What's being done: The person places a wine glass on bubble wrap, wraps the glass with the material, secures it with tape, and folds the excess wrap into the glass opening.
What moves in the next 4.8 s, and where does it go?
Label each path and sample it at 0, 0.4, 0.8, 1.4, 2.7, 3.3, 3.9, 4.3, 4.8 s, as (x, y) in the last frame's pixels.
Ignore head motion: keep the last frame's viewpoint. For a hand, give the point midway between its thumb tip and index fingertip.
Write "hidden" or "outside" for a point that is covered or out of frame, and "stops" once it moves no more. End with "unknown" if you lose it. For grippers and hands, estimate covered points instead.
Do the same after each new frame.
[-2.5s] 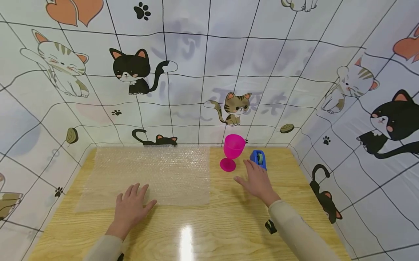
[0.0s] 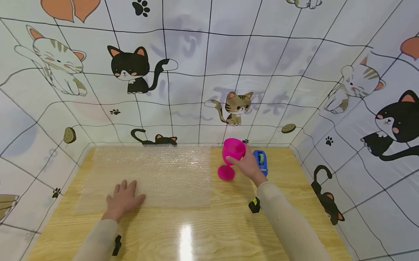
pink wine glass: (232, 156) (233, 157) (235, 157) (234, 160) (218, 178) (214, 186) (204, 193) (201, 194) (192, 195)
clear bubble wrap sheet: (149, 176) (150, 177) (157, 178) (164, 180) (189, 189) (196, 192) stops
left hand: (142, 188) (143, 190) (148, 192) (152, 194) (174, 203) (183, 207) (175, 204) (152, 200) (149, 203)
right hand: (236, 150) (237, 151) (238, 150) (236, 151) (219, 166) (214, 173) (205, 179) (201, 180) (193, 182)

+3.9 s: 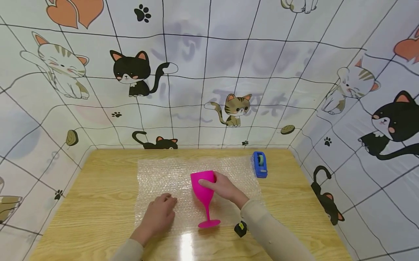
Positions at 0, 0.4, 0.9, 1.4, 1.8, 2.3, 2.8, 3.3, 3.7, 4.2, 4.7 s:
pink wine glass: (204, 194) (201, 194) (193, 196) (182, 196) (172, 195) (163, 194) (156, 196) stops
left hand: (176, 205) (153, 201) (150, 204) (151, 203) (148, 203) (146, 202) (146, 193) (147, 190) (147, 190) (136, 195) (138, 198)
right hand: (205, 180) (201, 181) (194, 183) (184, 184) (174, 183) (165, 183) (160, 184) (160, 186) stops

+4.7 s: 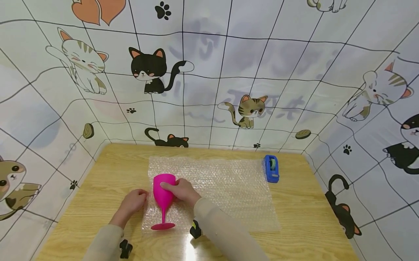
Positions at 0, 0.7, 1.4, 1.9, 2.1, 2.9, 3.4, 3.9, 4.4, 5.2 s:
pink wine glass: (164, 196) (165, 196) (167, 196) (170, 195) (170, 195) (172, 195) (173, 194) (174, 194) (175, 194) (177, 194)
left hand: (148, 194) (154, 189) (158, 186) (162, 184) (163, 183) (168, 180) (170, 180) (171, 182) (173, 182) (177, 181)
right hand: (170, 186) (171, 187) (174, 185) (179, 185) stops

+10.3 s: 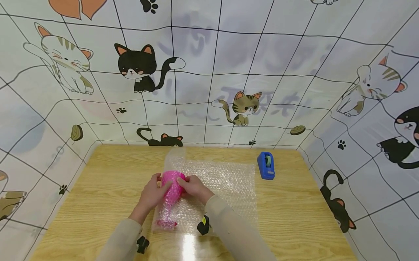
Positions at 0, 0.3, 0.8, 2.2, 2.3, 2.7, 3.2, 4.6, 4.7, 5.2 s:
left hand: (168, 178) (170, 180) (172, 181) (174, 180) (174, 180) (175, 181) stops

